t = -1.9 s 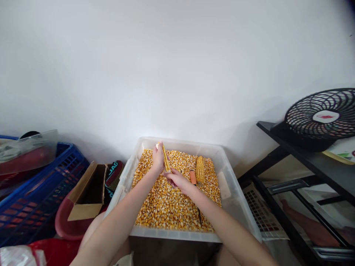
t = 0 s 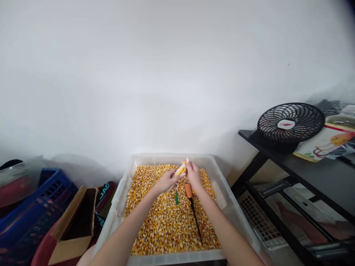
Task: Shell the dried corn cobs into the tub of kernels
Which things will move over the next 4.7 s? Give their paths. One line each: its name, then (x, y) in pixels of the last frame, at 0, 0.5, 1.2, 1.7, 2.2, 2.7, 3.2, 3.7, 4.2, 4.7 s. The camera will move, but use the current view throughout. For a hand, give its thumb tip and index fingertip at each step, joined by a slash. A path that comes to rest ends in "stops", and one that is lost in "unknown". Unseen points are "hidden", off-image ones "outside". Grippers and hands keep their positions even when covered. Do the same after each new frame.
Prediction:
partly shelled corn cob: (180, 171) (180, 175) (178, 175) (179, 175) (179, 176) (180, 175) (182, 175) (177, 181) (171, 183) (173, 183)
left hand: (183, 175)/(182, 177) (184, 175)/(183, 177) (183, 180)/(179, 178) (185, 180)/(179, 178) (184, 180)/(178, 178) (186, 180)/(180, 178) (187, 181)/(185, 176) (180, 170)/(185, 174) unknown

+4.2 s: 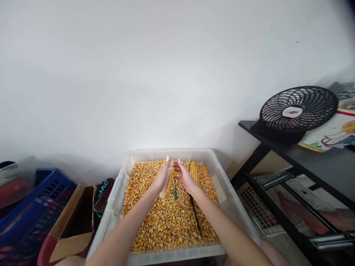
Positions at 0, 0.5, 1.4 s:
right hand: (179, 161)/(172, 163) (172, 168)/(160, 176) (173, 167)/(162, 179)

